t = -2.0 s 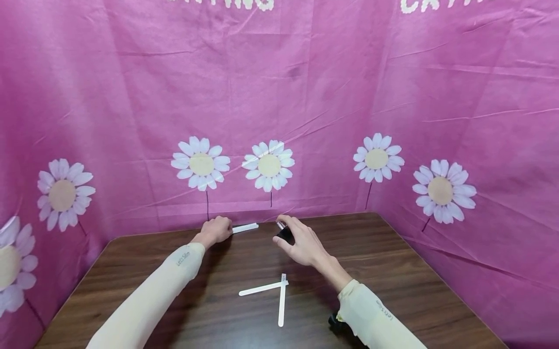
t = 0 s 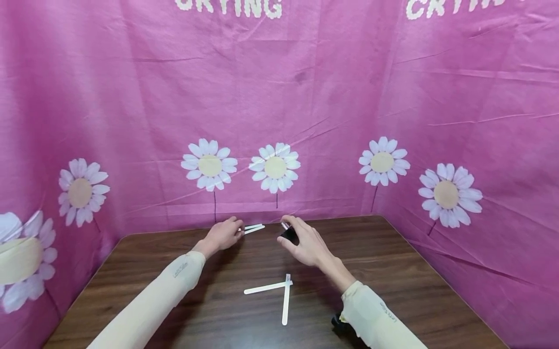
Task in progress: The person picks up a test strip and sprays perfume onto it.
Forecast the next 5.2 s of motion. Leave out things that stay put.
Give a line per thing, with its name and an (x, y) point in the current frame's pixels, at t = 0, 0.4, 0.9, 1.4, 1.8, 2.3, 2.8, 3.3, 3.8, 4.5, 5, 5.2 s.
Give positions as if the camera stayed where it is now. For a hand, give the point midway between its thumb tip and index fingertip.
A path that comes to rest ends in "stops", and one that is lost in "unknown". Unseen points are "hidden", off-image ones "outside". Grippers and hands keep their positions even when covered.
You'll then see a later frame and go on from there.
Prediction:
white paper test strip: (267, 287) (267, 287) (267, 287) (270, 288) (269, 288) (269, 289) (269, 291) (269, 291) (269, 291) (268, 271) (266, 255) (265, 253)
left hand: (246, 235) (254, 245) (269, 275) (268, 290) (265, 296) (264, 296) (263, 296) (264, 296) (265, 296) (268, 279) (267, 265) (266, 262)

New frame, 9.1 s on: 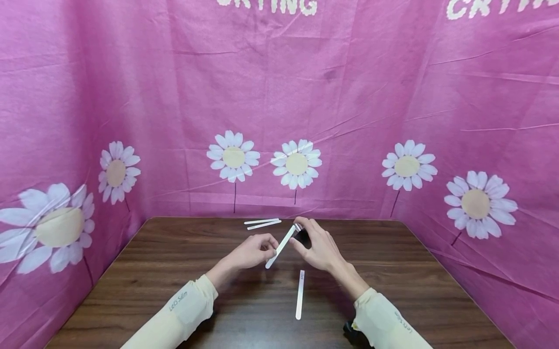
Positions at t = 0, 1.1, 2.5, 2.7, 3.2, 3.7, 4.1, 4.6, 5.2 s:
black perfume bottle: (302, 235) (306, 230) (310, 229) (310, 231) (309, 231) (308, 231) (309, 230) stops
white paper test strip: (280, 247) (283, 244) (273, 224) (272, 221) (272, 224) stops
left hand: (281, 254) (281, 251) (270, 230) (269, 227) (267, 228) (265, 229) (268, 228) (282, 232) (294, 267)
right hand: (299, 233) (302, 228) (306, 226) (306, 227) (304, 229) (304, 229) (305, 227) (307, 222) (306, 223)

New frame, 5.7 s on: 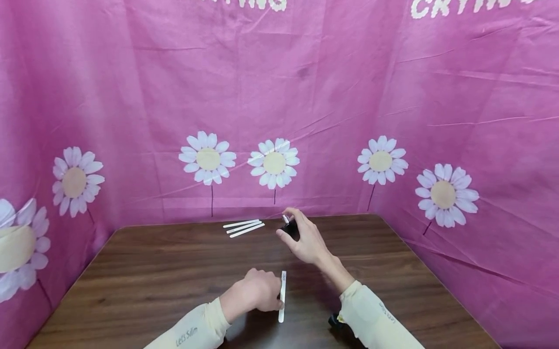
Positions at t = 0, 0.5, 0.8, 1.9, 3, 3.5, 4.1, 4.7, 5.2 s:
white paper test strip: (282, 297) (285, 294) (283, 292) (283, 289) (279, 287) (283, 287) (284, 269) (277, 237) (279, 238)
left hand: (281, 308) (285, 310) (277, 303) (270, 298) (270, 301) (275, 302) (282, 282) (279, 253) (280, 255)

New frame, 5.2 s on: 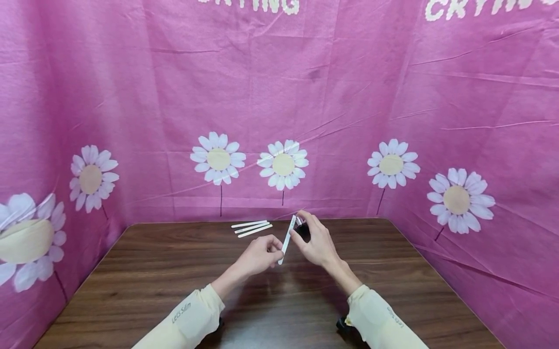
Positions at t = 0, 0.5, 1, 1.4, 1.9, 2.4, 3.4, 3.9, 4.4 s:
black perfume bottle: (302, 230) (303, 230) (302, 229) (302, 230) (302, 230) (302, 230) (310, 224) stops
white paper test strip: (287, 239) (287, 241) (287, 240) (287, 241) (288, 242) (287, 243) (282, 238) (269, 227) (262, 234)
left hand: (288, 256) (289, 257) (288, 256) (289, 257) (289, 258) (289, 258) (281, 252) (266, 238) (257, 242)
right hand: (299, 224) (299, 224) (299, 224) (300, 224) (299, 224) (298, 225) (308, 217) (310, 221) (309, 229)

